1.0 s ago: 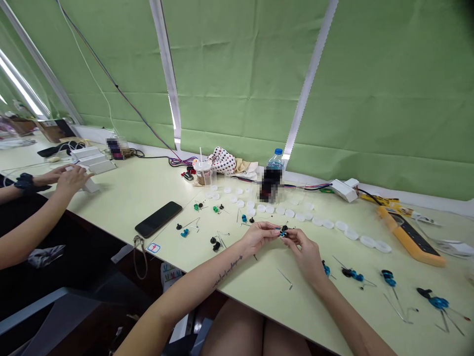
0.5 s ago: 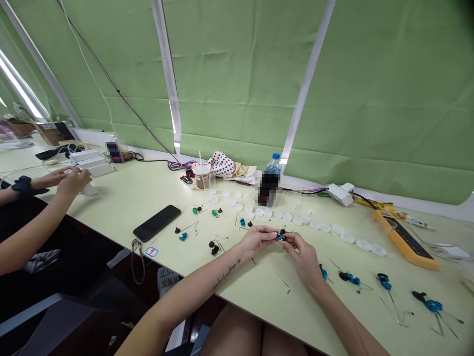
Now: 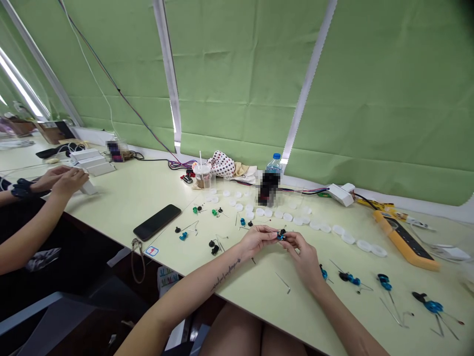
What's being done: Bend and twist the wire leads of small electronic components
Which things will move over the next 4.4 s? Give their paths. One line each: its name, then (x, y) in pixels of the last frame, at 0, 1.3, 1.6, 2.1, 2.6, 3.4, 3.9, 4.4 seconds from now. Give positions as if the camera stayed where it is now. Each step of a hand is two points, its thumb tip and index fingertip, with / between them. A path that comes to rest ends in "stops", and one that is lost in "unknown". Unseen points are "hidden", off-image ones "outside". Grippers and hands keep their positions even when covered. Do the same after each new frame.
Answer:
right hand: (284, 241)/(285, 238) (286, 240)/(285, 243) (286, 240)/(284, 243) (286, 240)/(284, 248) (285, 240)/(285, 234) (283, 241)/(283, 238) (283, 241)/(282, 241) (281, 242)/(283, 237)

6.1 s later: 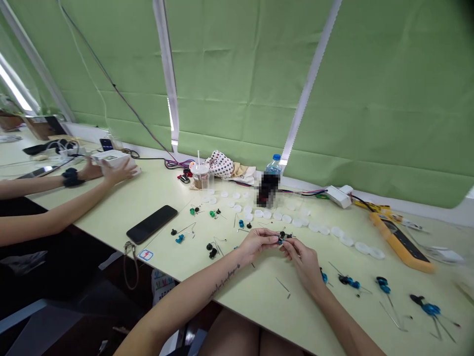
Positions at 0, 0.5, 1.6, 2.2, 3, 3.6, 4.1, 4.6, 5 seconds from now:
right hand: (287, 243)/(283, 246) (286, 242)/(282, 237) (286, 244)/(283, 242) (286, 243)/(283, 245) (287, 242)/(284, 247) (284, 244)/(285, 234) (285, 244)/(283, 241) stops

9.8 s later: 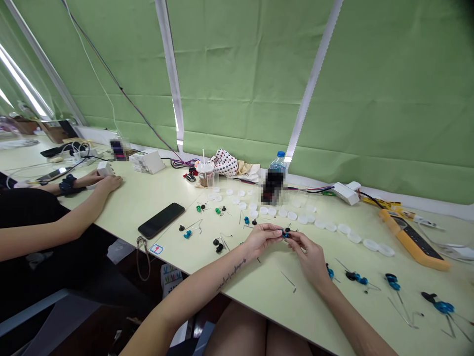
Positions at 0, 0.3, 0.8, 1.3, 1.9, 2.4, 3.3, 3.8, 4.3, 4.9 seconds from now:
blue component with wire lead: (285, 234) (285, 233) (286, 234) (286, 234) (285, 235) (286, 235) (286, 235) (285, 235) (286, 235) (275, 224)
left hand: (282, 233)/(282, 230) (281, 233)/(281, 229) (282, 234)/(281, 230) (281, 233)/(281, 230) (282, 234)/(282, 230) (282, 233)/(281, 230) (282, 234)/(282, 231) (282, 234)/(281, 231) (286, 236)/(284, 231) (277, 221)/(277, 220)

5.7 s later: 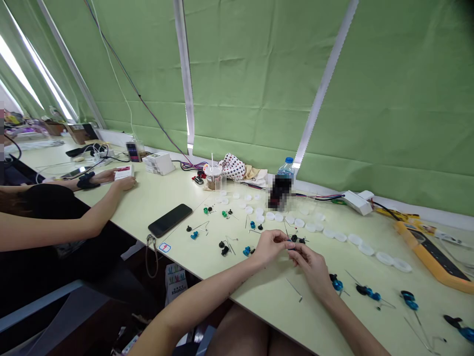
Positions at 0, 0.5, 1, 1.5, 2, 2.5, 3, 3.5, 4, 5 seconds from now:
blue component with wire lead: (287, 244) (293, 252) (291, 259) (289, 263) (292, 261) (294, 259) (293, 257) (300, 245) (307, 250) (291, 267)
clear plastic tube: hidden hidden hidden hidden (284, 202) (285, 211) (281, 251) (285, 261) (283, 267) (290, 273)
left hand: (296, 246)/(291, 246) (298, 259)/(297, 255) (297, 268)/(295, 265) unknown
right hand: (292, 251)/(290, 254) (302, 245)/(300, 236) (298, 250)/(294, 250) (298, 250)/(297, 256) (298, 249)/(297, 255) (301, 246)/(298, 251) (304, 244)/(300, 247) (324, 234)/(319, 237) (334, 233)/(329, 235) (303, 247)/(302, 253)

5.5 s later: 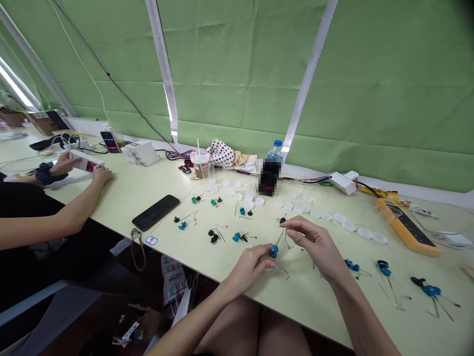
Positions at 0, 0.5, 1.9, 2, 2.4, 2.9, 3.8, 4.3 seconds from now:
blue component with wire lead: (273, 251) (271, 254) (270, 255) (270, 256) (268, 257) (267, 259) (263, 253) (262, 254)
clear plastic tube: (276, 254) (277, 252) (276, 254) (276, 255) (275, 256) (274, 257) (270, 242) (277, 246)
left hand: (274, 263)/(277, 263) (272, 261)/(278, 257) (276, 268)/(278, 253) (275, 267)/(278, 253) (276, 268)/(278, 254) (278, 271)/(276, 256) (271, 260)/(269, 242) (273, 263)/(276, 243)
right hand: (290, 232)/(282, 230) (294, 237)/(282, 235) (291, 241)/(289, 248) (290, 240)/(288, 248) (283, 243)/(283, 254) (281, 242)/(282, 256) (304, 272)/(289, 270) (308, 238)/(298, 242)

